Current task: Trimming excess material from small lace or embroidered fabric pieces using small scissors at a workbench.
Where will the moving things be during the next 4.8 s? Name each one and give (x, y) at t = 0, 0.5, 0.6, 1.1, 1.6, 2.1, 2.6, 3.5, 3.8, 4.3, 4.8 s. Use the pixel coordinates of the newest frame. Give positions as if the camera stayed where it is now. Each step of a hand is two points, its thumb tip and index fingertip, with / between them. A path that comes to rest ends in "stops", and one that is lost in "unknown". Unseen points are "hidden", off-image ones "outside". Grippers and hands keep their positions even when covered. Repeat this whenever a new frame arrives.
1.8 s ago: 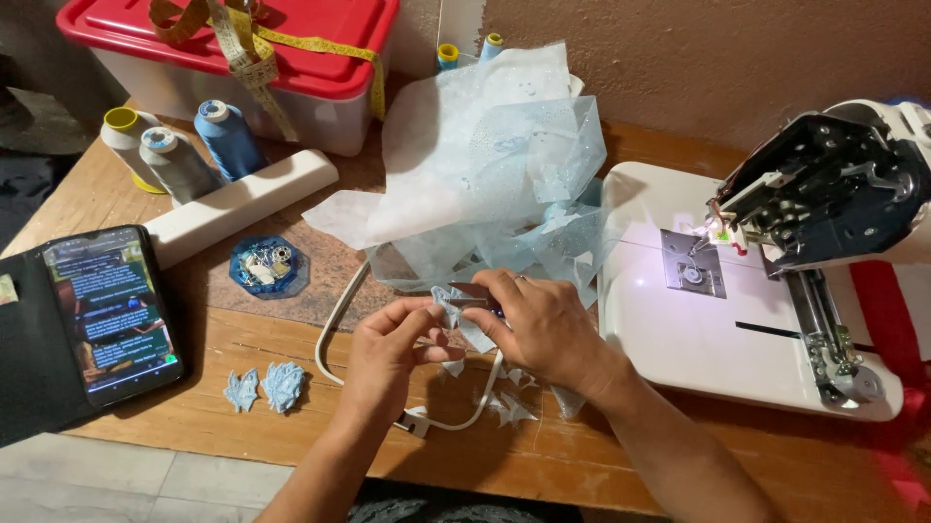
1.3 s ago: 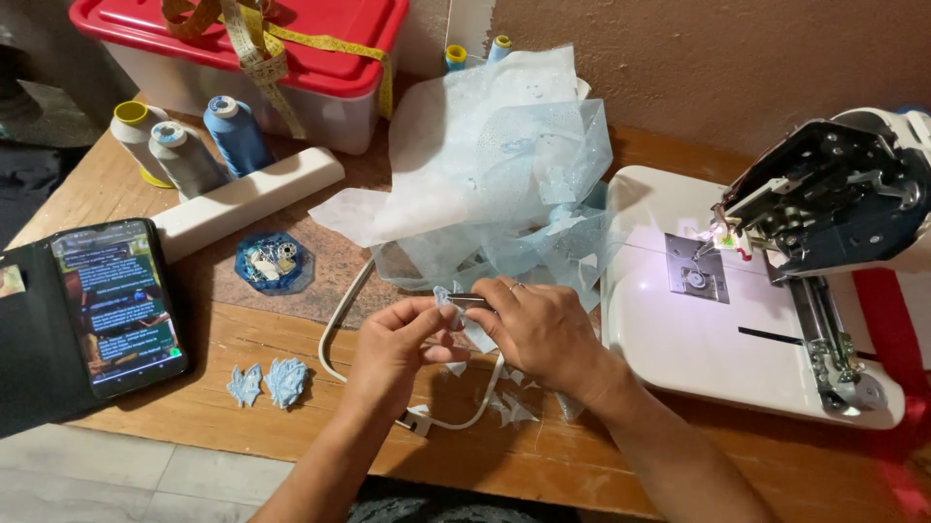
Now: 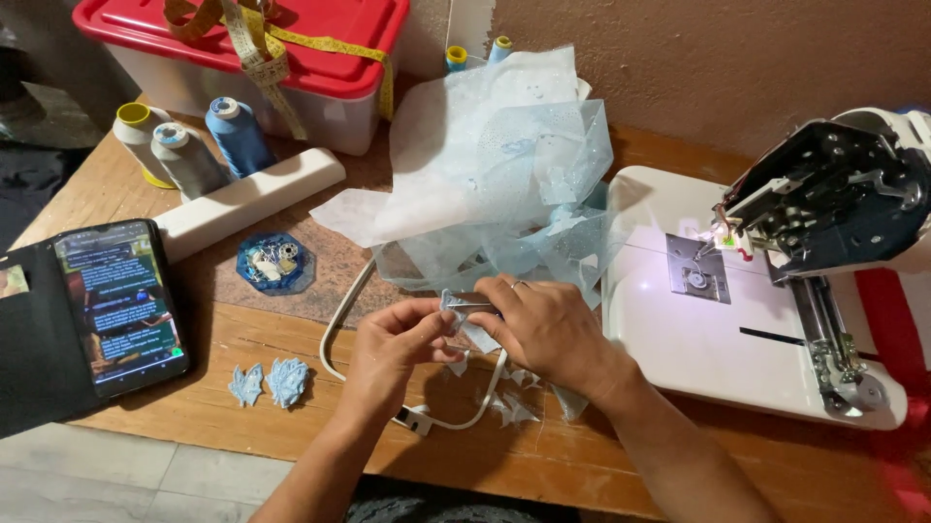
small dark thread snips: (474, 302) (474, 302) (474, 302) (473, 299) (467, 301) (507, 294) (521, 283) (484, 296) (481, 295) (496, 284) (471, 302)
small light blue lace piece: (448, 305) (448, 305) (447, 305) (449, 306) (448, 308) (470, 333) (469, 317) (455, 304) (456, 306) (454, 299) (443, 289)
left hand: (454, 314)/(453, 305) (454, 314)/(452, 304) (453, 314)/(451, 304) (450, 313)/(457, 305) (449, 308)/(456, 308) (466, 328)/(468, 331) (467, 324)/(468, 317) (451, 311)/(450, 298) (448, 310)/(453, 301) (441, 305)/(446, 298) (437, 300)/(441, 289)
right hand: (476, 317)/(478, 287) (478, 317)/(480, 287) (477, 317)/(479, 287) (474, 316)/(476, 285) (471, 311)/(474, 292) (473, 319)/(477, 285) (478, 300)/(495, 279) (475, 308)/(482, 281) (471, 310)/(478, 282) (481, 293)/(493, 271) (469, 318)/(475, 292)

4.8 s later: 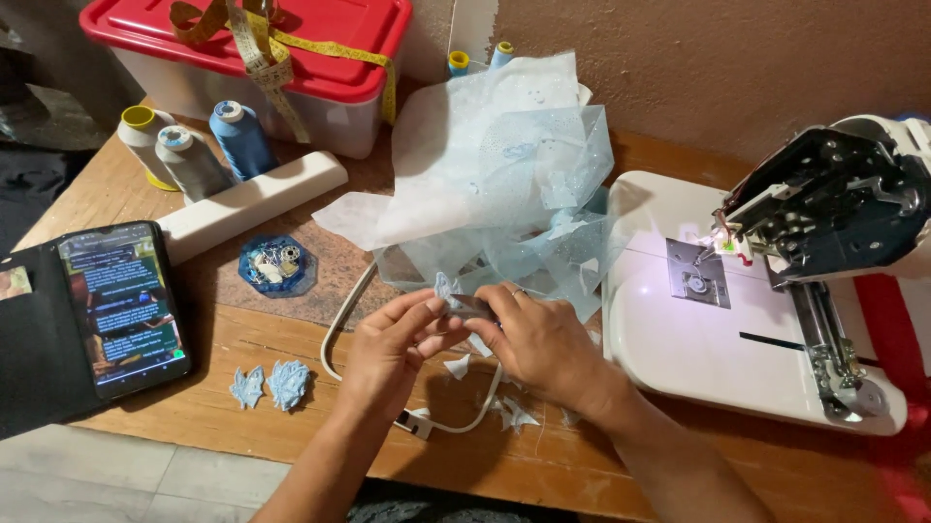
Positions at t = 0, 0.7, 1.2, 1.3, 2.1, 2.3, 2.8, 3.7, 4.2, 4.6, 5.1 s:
left hand: (439, 302)/(443, 291) (448, 309)/(449, 299) (450, 309)/(449, 301) (450, 311)/(449, 303) (454, 312)/(451, 305) (453, 313)/(452, 304) (453, 312)/(451, 305) (457, 317)/(457, 311) stops

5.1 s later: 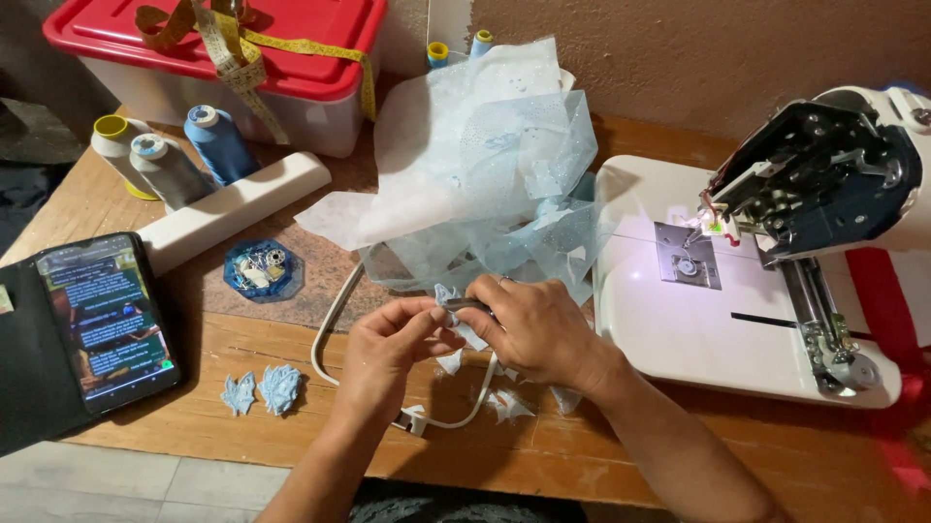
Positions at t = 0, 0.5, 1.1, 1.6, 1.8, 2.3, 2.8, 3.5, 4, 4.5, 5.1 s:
small dark thread snips: (465, 304) (477, 306) (481, 321) (476, 328) (477, 328) (468, 333) (501, 303) (509, 298) (516, 295) (536, 278) (530, 289)
small light blue lace piece: (445, 298) (449, 309) (453, 330) (451, 337) (450, 337) (449, 341) (452, 330) (456, 308) (461, 308) (475, 279) (463, 296)
left hand: (444, 313)/(443, 307) (440, 314)/(445, 312) (442, 322)/(449, 328) (444, 321)/(446, 332) (445, 321)/(448, 332) (449, 323)/(452, 338) (441, 315)/(450, 323) (451, 312)/(451, 291) (451, 310)/(455, 297) (450, 310)/(453, 302) (463, 314)/(464, 294)
right hand: (464, 310)/(472, 299) (470, 313)/(477, 302) (471, 325)/(482, 319) (470, 331)/(481, 324) (470, 332)/(482, 324) (466, 337)/(478, 328) (465, 320)/(459, 290) (469, 308)/(477, 285) (476, 300)/(486, 278) (495, 282)/(503, 264) (486, 294)/(493, 274)

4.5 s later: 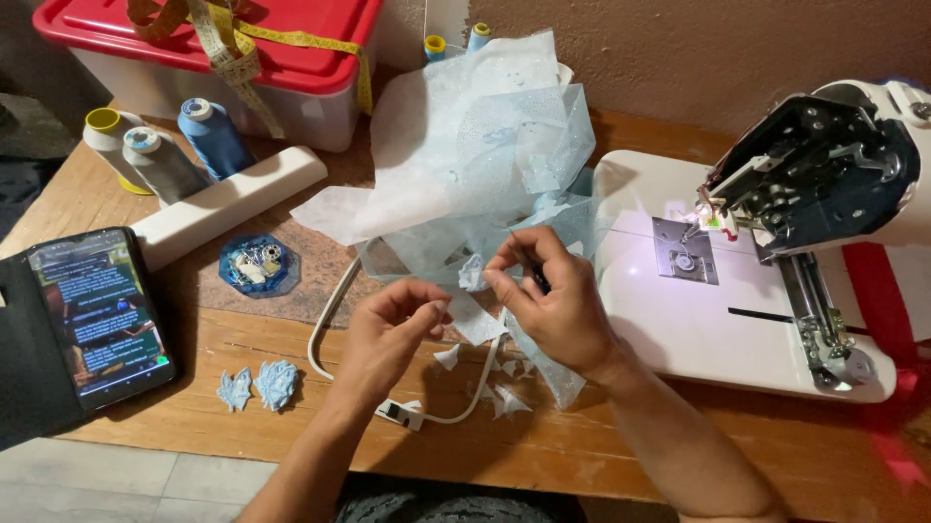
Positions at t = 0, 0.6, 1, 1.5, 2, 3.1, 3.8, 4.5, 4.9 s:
small dark thread snips: (532, 272) (526, 283) (505, 286) (516, 283) (515, 294) (476, 289) (482, 287) (525, 292) (508, 299)
small light blue lace piece: (471, 273) (459, 290) (463, 291) (461, 295) (459, 295) (448, 291) (450, 292) (465, 307) (461, 312)
right hand: (492, 276)/(500, 258) (483, 287)/(489, 267) (460, 306)/(467, 273) (478, 276)/(492, 254) (473, 295)/(481, 240) (467, 300)/(478, 281) (474, 295)/(484, 288) (471, 304)/(479, 276) (463, 307)/(472, 278)

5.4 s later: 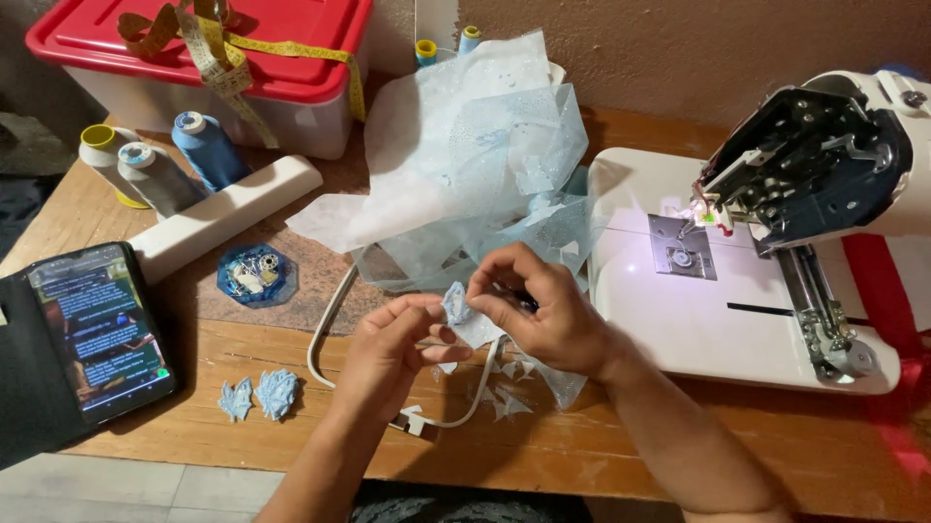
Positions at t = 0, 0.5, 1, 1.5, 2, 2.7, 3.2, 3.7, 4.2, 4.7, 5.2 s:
small dark thread snips: (518, 298) (479, 301) (481, 300) (483, 302) (485, 305) (497, 279) (510, 295) (525, 267) (543, 265) (516, 282) (517, 285)
small light blue lace piece: (455, 304) (454, 305) (455, 308) (457, 311) (458, 311) (460, 309) (463, 316) (460, 308) (464, 309) (471, 329) (467, 331)
left hand: (439, 309)/(448, 308) (438, 312)/(447, 305) (439, 313)/(448, 306) (439, 313)/(448, 307) (442, 315)/(450, 311) (444, 315)/(451, 315) (449, 317)/(457, 314) (443, 314)/(449, 313) (446, 319)/(453, 314) (454, 325)/(476, 326) (454, 332)/(465, 325)
right hand: (468, 298)/(469, 284) (462, 310)/(467, 293) (467, 307)/(477, 301) (469, 304)/(481, 304) (471, 306)/(481, 309) (491, 280)/(488, 287) (457, 300)/(454, 291) (493, 277)/(489, 222) (498, 258)/(497, 248) (472, 306)/(467, 293) (476, 315)/(461, 283)

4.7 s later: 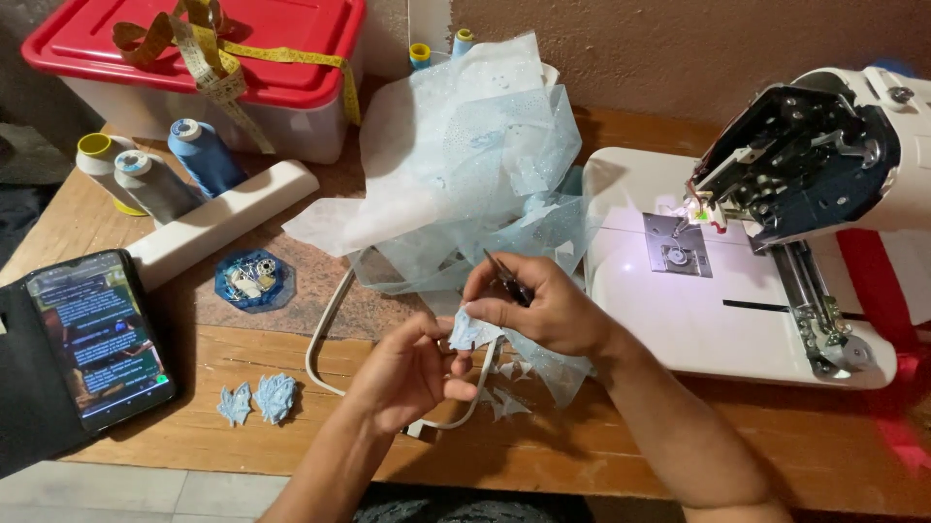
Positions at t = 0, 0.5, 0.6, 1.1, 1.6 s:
small dark thread snips: (511, 282) (512, 285) (514, 274) (537, 247) (522, 273)
small light blue lace piece: (467, 330) (464, 332) (460, 323) (459, 306) (462, 307)
left hand: (451, 326)/(473, 326) (451, 333)/(462, 326) (453, 327)/(469, 323) (446, 321)/(454, 321) (448, 319)/(454, 321)
right hand: (467, 306)/(462, 294) (471, 315)/(456, 285) (472, 306)/(463, 272) (492, 268)/(487, 243) (482, 294)/(482, 293)

